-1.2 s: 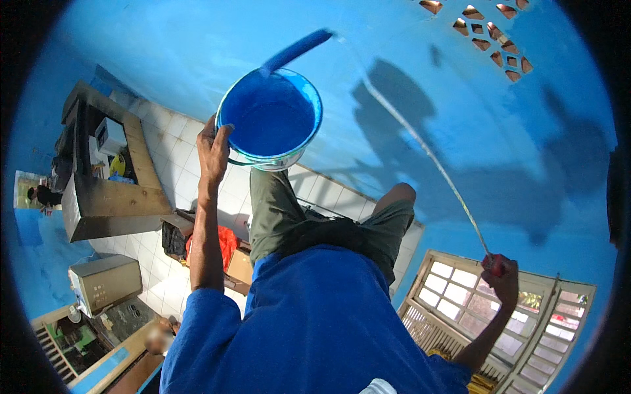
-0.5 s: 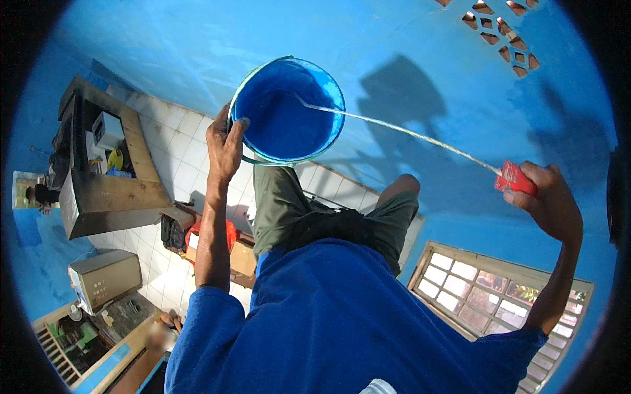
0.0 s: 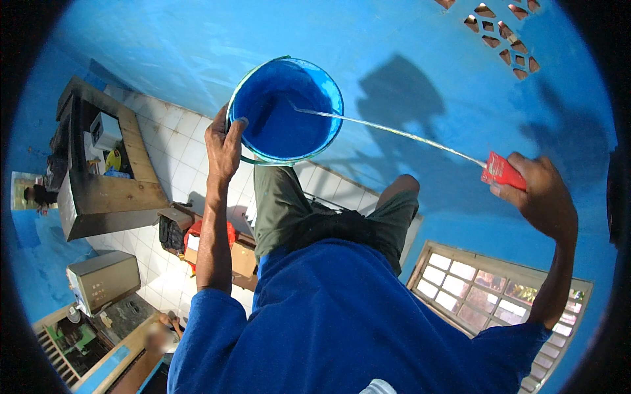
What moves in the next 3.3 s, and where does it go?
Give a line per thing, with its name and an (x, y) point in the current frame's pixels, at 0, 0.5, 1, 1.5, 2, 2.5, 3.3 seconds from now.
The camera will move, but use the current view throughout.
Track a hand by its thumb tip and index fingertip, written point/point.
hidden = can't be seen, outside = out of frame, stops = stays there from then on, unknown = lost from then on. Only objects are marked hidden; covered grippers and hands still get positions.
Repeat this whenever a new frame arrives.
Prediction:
bucket of blue paint: (286, 111) (279, 112) (277, 115) (277, 115) (277, 116) (274, 113) (265, 111)
long paint roller with red handle: (399, 133) (413, 132) (391, 146) (374, 160) (395, 156) hidden hidden
left hand: (242, 118)/(238, 104) (234, 110)/(237, 107) (232, 111)/(235, 116) (231, 108)/(237, 113) (225, 114)/(221, 109) (222, 110)/(225, 110) (216, 116)/(215, 107)
right hand: (498, 192)/(515, 179) (503, 244)/(517, 229) (466, 255)/(476, 242) (456, 271)/(447, 278) (446, 277)/(443, 275) (556, 226)/(553, 220) (583, 139)/(587, 149)

